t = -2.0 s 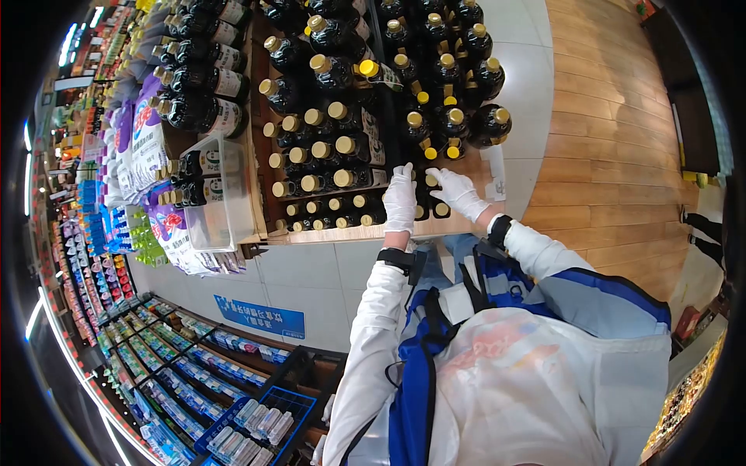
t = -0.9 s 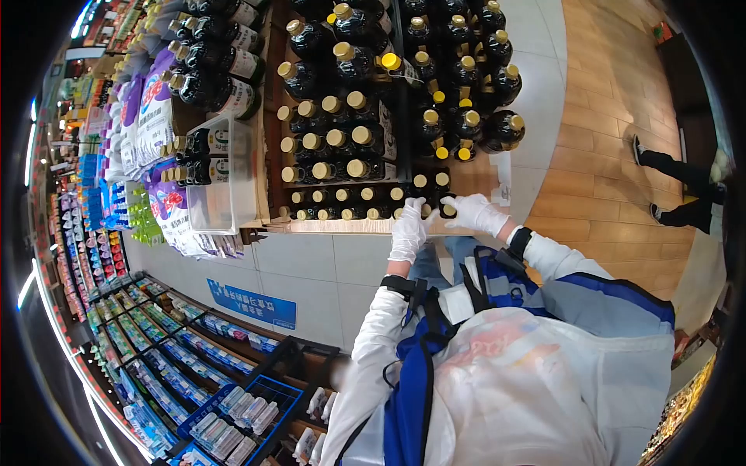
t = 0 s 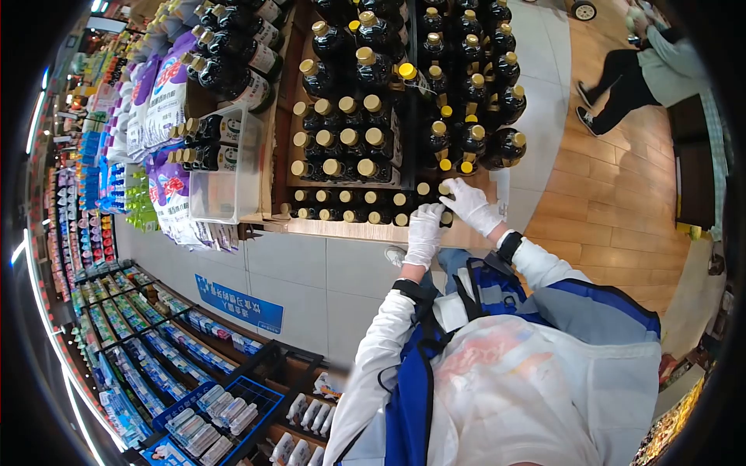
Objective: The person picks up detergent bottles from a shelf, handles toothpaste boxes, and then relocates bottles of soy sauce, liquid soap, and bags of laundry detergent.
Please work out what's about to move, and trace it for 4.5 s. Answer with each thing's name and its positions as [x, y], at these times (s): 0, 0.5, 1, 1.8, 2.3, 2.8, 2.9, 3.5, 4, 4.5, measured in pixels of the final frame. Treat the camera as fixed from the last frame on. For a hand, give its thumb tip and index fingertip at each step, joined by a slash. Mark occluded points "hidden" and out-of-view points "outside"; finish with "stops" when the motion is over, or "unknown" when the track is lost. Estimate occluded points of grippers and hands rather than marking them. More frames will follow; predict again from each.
left hand: [444, 226]/[442, 207] [453, 223]/[449, 215] [433, 228]/[430, 220] [269, 347]/[276, 348] [265, 370]/[270, 369] [239, 345]/[241, 344] [222, 338]/[225, 336] [210, 326]/[213, 325] [182, 312]/[184, 311] [149, 257]/[156, 254]
right hand: [443, 201]/[444, 185] [441, 190]/[441, 186] [427, 197]/[431, 190] [291, 289]/[304, 284] [245, 294]/[255, 288] [192, 263]/[200, 259] [182, 260]/[190, 255] [168, 266]/[174, 261] [154, 265]/[157, 261] [135, 240]/[131, 233]

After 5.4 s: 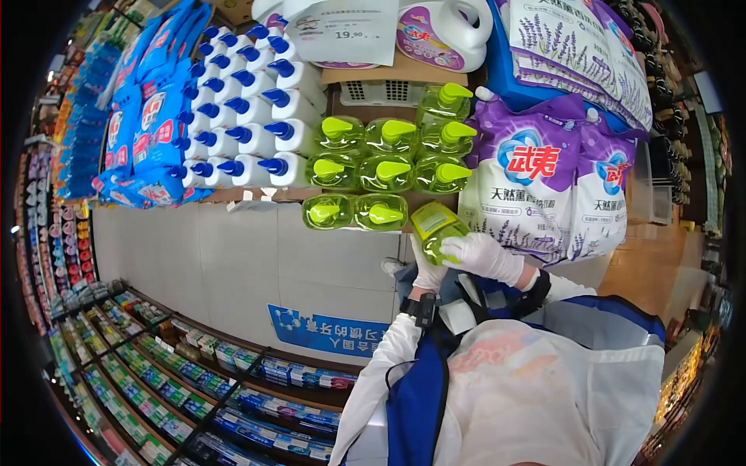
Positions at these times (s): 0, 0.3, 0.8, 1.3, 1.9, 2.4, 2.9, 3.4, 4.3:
green dish soap pump bottle: [438, 231] [437, 225] [425, 215] [430, 207] stops
left hand: [410, 234]/[435, 222] [411, 224]/[435, 215] [407, 207]/[429, 200] [389, 236]/[400, 229] [338, 278]/[339, 286] [446, 294]/[447, 294] [346, 367]/[349, 361] [280, 373]/[284, 367] [179, 273]/[184, 277]
right hand: [449, 263]/[446, 250] [446, 252]/[448, 239] [426, 220]/[432, 211] [442, 204]/[449, 191] [476, 333]/[480, 334] [499, 345]/[505, 345] [425, 350]/[431, 342] [292, 348]/[298, 341] [143, 228]/[150, 223]

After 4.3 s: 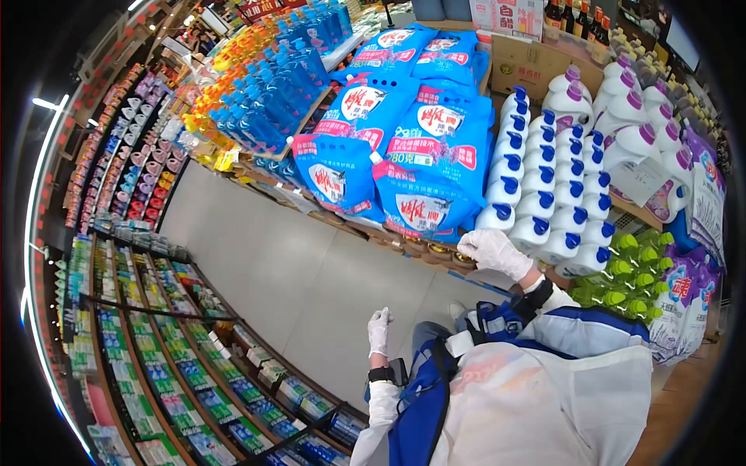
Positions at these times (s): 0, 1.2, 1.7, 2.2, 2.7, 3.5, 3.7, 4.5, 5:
blue laundry detergent bag: [388, 49] [388, 49] [388, 49] [388, 49] [388, 49] [393, 55] [394, 53] [363, 65] [386, 86]
left hand: [388, 310]/[391, 317] [313, 119]/[314, 118] [332, 109]/[326, 115] [324, 109]/[318, 112] [323, 129]/[328, 115] [321, 123]/[326, 113] [321, 122]/[326, 113] [316, 112]/[319, 110] [320, 110]/[314, 110]
right hand: [463, 248]/[468, 247] [404, 127]/[406, 140] [376, 111]/[389, 131] [367, 114]/[377, 121] [406, 59]/[417, 63] [400, 56]/[418, 54] [402, 44]/[419, 41] [371, 55]/[378, 57] [400, 90]/[400, 96]

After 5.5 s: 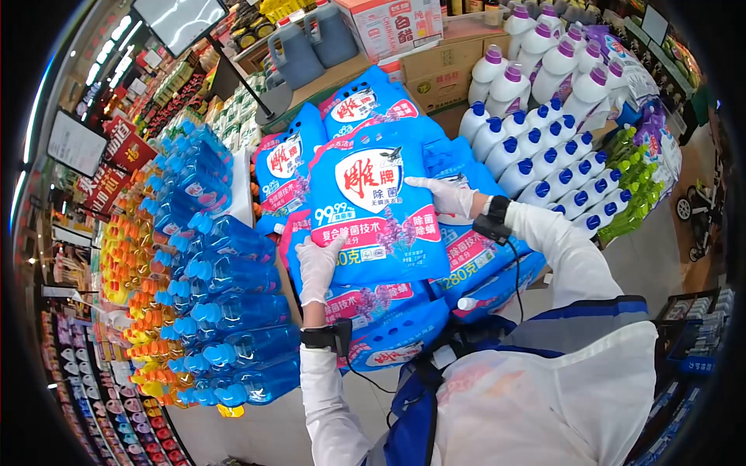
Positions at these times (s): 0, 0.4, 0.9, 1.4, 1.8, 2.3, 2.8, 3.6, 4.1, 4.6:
blue laundry detergent bag: [373, 204] [406, 205] [455, 211] [450, 209] [443, 207] stops
left hand: [346, 235]/[313, 236] [385, 238]/[365, 247] [444, 263]/[418, 267] [446, 262]/[436, 220] [441, 267]/[424, 241] [360, 421]/[361, 417] outside [279, 431]/[282, 429] [250, 440]/[249, 434] [195, 418]/[173, 412]
right hand: [409, 180]/[397, 187] [439, 172]/[424, 176] [478, 172]/[470, 180] [482, 224]/[451, 176] [483, 223]/[454, 176] [411, 330]/[414, 325] [341, 425]/[343, 418] [321, 419]/[323, 413] [277, 433]/[279, 427] [200, 425]/[187, 415]

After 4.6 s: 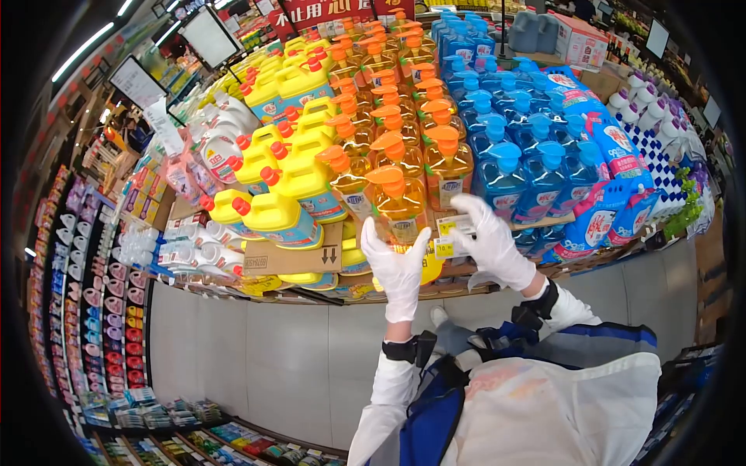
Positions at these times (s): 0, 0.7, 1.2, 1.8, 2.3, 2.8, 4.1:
orange dish soap pump bottle: [399, 206] [374, 223] [354, 218] [353, 221] [364, 216] [397, 205] [398, 201]
left hand: [424, 233]/[370, 220] [403, 224]/[346, 218] [383, 219]/[327, 217] [388, 226]/[329, 220] [391, 222]/[336, 216] [421, 213]/[368, 201] [428, 217]/[368, 196]
right hand: [456, 233]/[457, 202] [430, 151]/[456, 120] [435, 142]/[448, 131] [433, 144]/[450, 131] [434, 145]/[448, 131] [433, 146]/[449, 133] [443, 160]/[452, 151]

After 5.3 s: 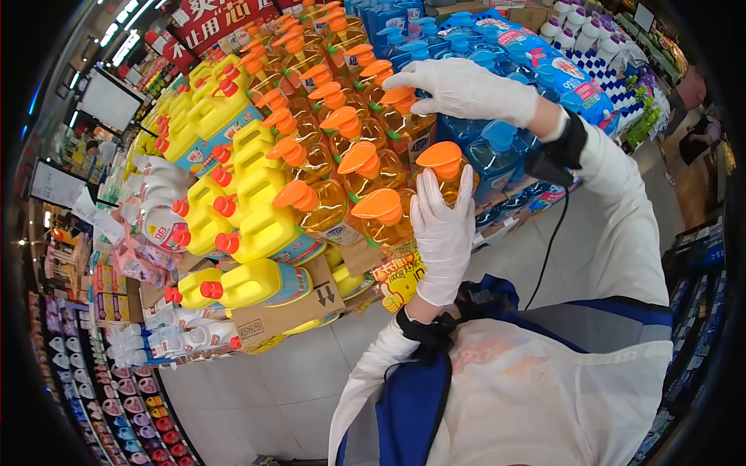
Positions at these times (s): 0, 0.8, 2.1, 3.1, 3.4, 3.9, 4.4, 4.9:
orange dish soap pump bottle: [408, 120] [414, 132] stops
orange dish soap pump bottle: [379, 83] [379, 83] [386, 95] [385, 95] [387, 97] [388, 93] [396, 99] [397, 102]
left hand: [468, 203]/[467, 169] [459, 205]/[461, 168] [445, 210]/[461, 168] stops
right hand: [418, 107]/[393, 80] [415, 131]/[396, 110] [378, 87]/[367, 73] [380, 91]/[369, 76] [383, 91]/[370, 76] [382, 87]/[371, 73] [391, 99]/[384, 83] [365, 62]/[351, 41]

